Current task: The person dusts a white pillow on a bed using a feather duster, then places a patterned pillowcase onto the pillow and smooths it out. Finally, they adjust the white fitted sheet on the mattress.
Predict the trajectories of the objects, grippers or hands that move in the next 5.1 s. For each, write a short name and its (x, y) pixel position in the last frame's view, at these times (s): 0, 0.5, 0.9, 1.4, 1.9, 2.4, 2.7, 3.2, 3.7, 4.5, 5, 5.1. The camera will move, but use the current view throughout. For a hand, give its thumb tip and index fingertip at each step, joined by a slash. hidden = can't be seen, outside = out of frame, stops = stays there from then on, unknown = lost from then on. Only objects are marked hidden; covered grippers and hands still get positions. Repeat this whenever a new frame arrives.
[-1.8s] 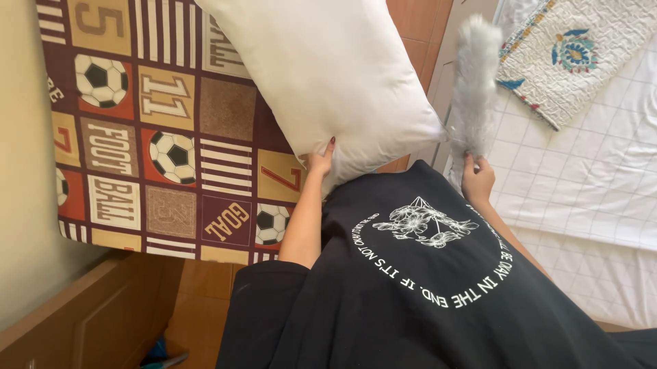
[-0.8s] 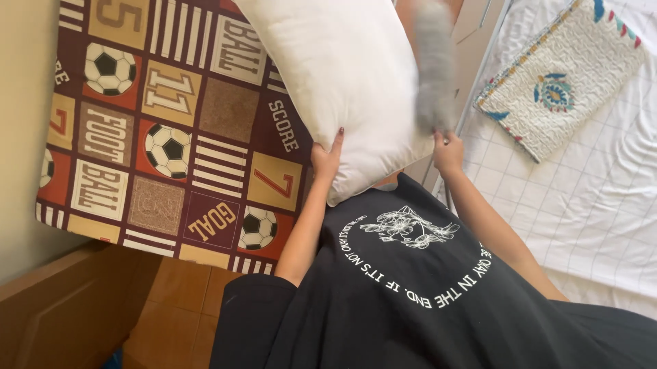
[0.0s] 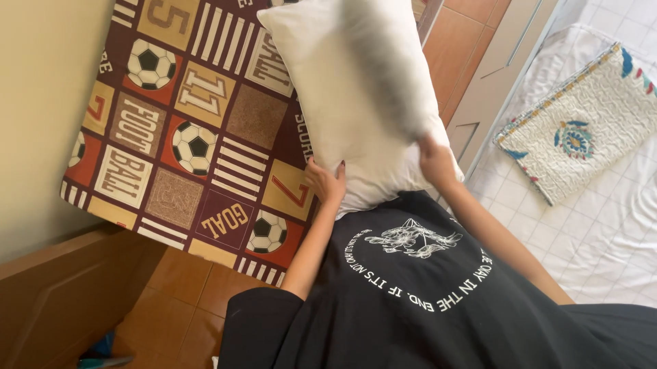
white pillow: (354, 103) (360, 88) (356, 71) (359, 94) (361, 95) (368, 105) (359, 112) (361, 100) (383, 95) (392, 90) (372, 90) (366, 93)
gray feather duster: (388, 77) (438, 33) (334, 103) (374, 19) outside (366, 205) (455, 94) (430, 129) (387, 169) (549, 139) (494, 120) (474, 91)
left hand: (344, 164)/(310, 157) (365, 156)/(328, 139) (364, 159)/(327, 142) (358, 161)/(325, 143) (352, 166)/(324, 147) (333, 213)/(325, 201) (331, 188)/(327, 191) (343, 165)/(347, 186) (335, 151)/(350, 145) (345, 143)/(361, 136) (336, 157)/(352, 157) (334, 161)/(348, 160)
right hand: (421, 143)/(421, 137) (446, 75)/(447, 73) (407, 100)/(384, 90) (412, 63)/(410, 55) (399, 32)/(398, 30) (424, 208)/(401, 197) (452, 150)/(456, 141) (448, 197)/(449, 195) (435, 230)/(432, 220) (506, 207)/(501, 207) (494, 171)/(499, 162) (479, 168)/(484, 158)

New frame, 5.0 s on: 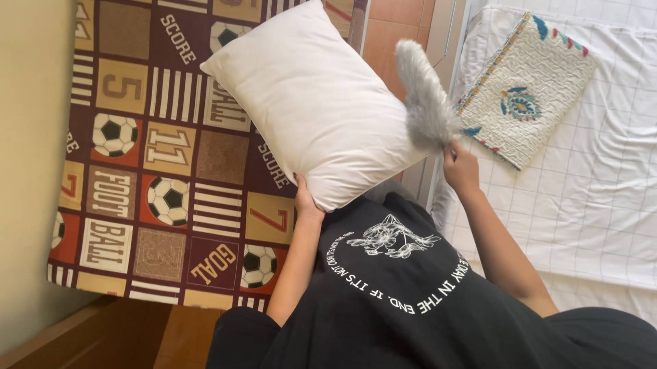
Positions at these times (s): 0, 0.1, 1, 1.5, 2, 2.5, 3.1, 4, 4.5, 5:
white pillow: (313, 105) (310, 108) (302, 111) (310, 121) (308, 120) (243, 114) (299, 111) (304, 109) (306, 109) (275, 116)
gray feather duster: (428, 103) (400, 82) (315, 138) (281, 118) (459, 70) (420, 53) (369, 88) (399, 69) (274, 183) (328, 97)
left hand: (296, 173)/(314, 170) (296, 177)/(312, 174) (285, 196)/(297, 193) (286, 196)/(295, 205) (285, 194)/(292, 204) (194, 69)/(189, 80) (323, 177)/(324, 164) (282, 189)/(302, 192) (314, 192)/(312, 191) (262, 193)/(269, 194)
right hand: (443, 148)/(445, 139) (427, 149)/(430, 139) (380, 145)/(377, 143) (346, 149)/(350, 151) (451, 112)/(451, 113) (436, 115)/(435, 120) (399, 139)/(399, 144) (397, 125)/(398, 123) (343, 208)/(346, 199) (385, 139)/(383, 136)

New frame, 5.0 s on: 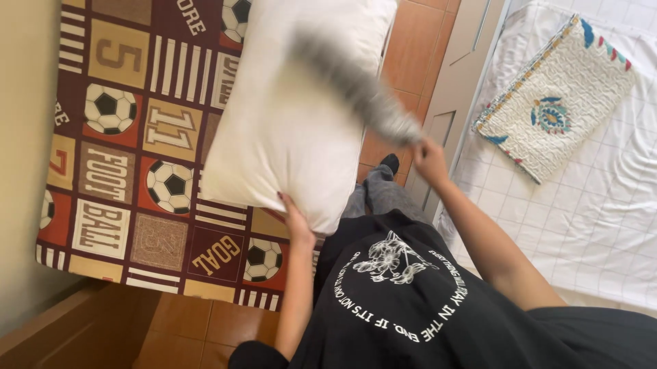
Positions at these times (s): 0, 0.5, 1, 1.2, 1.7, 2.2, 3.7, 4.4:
white pillow: (298, 108) (300, 129) (301, 122) (297, 122) (310, 118) (301, 132) (305, 130) (310, 119)
gray feather duster: (357, 90) (339, 119) (298, 181) (394, 72) (291, 198) (425, 62) (405, 29) (428, 37)
left hand: (280, 194)/(284, 191) (267, 212)/(281, 200) (269, 209)/(278, 203) (277, 213)/(288, 214) (300, 218)/(302, 223) (265, 212)/(276, 211) (310, 217)/(307, 221) (275, 210)/(260, 224)
right hand: (415, 144)/(413, 139) (404, 168)/(404, 169) (381, 183)/(380, 176) (429, 135)/(433, 140) (365, 192)/(362, 182) (437, 117)/(439, 129) (430, 76)/(431, 78) (430, 77)/(426, 86)

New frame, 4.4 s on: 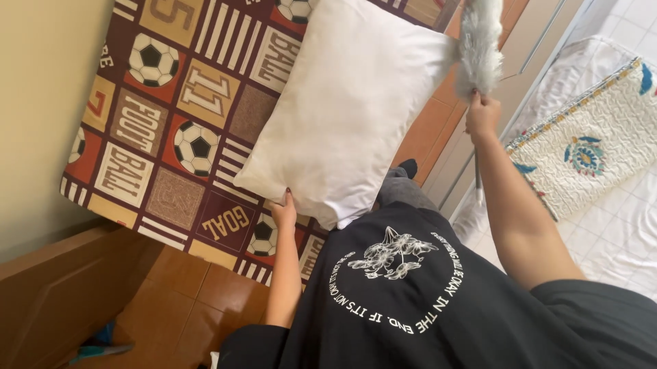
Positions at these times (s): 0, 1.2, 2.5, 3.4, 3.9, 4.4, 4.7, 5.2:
white pillow: (344, 111) (343, 110) (353, 106) (340, 133) stops
gray feather duster: (479, 51) (475, 75) (362, 108) (342, 227) (363, 160) (328, 188) (313, 231) (333, 177)
left hand: (290, 191)/(272, 202) (348, 168)/(295, 151) (350, 167)/(297, 150) (365, 254)/(343, 233) (363, 266)/(357, 254) (355, 276)/(351, 266) (344, 269)/(341, 257) (325, 292)/(324, 282)
right hand: (472, 92)/(466, 100) (470, 121)/(470, 127) (430, 130)/(434, 129) (399, 237)/(410, 235) (401, 210)/(406, 216) (391, 238)/(401, 243) (360, 248)/(366, 247) (344, 225)/(347, 224)

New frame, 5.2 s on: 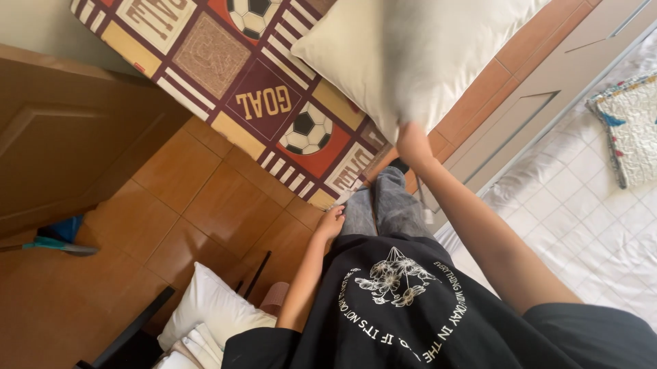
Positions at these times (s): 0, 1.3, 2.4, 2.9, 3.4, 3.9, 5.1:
white pillow: (406, 46) (406, 46) (392, 33) (408, 35) (415, 52) (425, 36) (417, 30)
gray feather duster: (413, 62) (358, 143) (503, 52) (394, 124) (427, 72) (615, 0) outside
left hand: (344, 216)/(344, 206) (341, 199)/(344, 190) (392, 105)/(397, 104) (379, 140)/(380, 134) (377, 150)/(351, 149) (428, 110)/(396, 46) (422, 117)/(390, 58)
right hand: (405, 126)/(407, 127) (414, 173)/(411, 160) (492, 116)/(488, 123) (467, 149)/(463, 141) (474, 134)/(478, 138) (578, 49)/(566, 76) (579, 4)/(577, 30)

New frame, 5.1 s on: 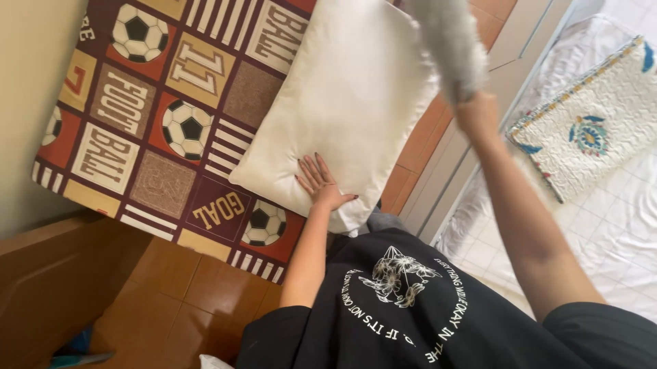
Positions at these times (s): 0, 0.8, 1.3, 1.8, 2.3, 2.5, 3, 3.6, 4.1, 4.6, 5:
white pillow: (339, 113) (343, 121) (345, 107) (345, 107) (345, 107) (345, 107) (345, 107) (345, 107) (345, 107) (340, 113) (349, 102)
gray feather duster: (452, 46) (462, 125) (228, 197) stops
patterned quilted pillowcase: (589, 123) (589, 123) (589, 123) (589, 123) (589, 123) (589, 123) (589, 123) (546, 136) (513, 153) (434, 152) (406, 152)
left hand: (358, 197)/(314, 156) (366, 236)/(352, 219) (288, 248)/(306, 238) (283, 244)/(278, 243) (359, 250)/(334, 227) (415, 254)/(405, 227) (477, 244)/(485, 218) (427, 204)/(424, 196) (380, 151)/(370, 137) (262, 199)/(265, 215) (266, 178)/(275, 183)
right hand: (454, 89)/(463, 103) (441, 176)/(434, 188) (284, 256)/(282, 245) (336, 274)/(338, 270) (400, 248)/(397, 242) (440, 247)/(434, 241) (546, 202)/(538, 198) (583, 173)/(576, 172) (633, 162)/(634, 148) (453, 115)/(450, 116) (399, 112)/(412, 121)

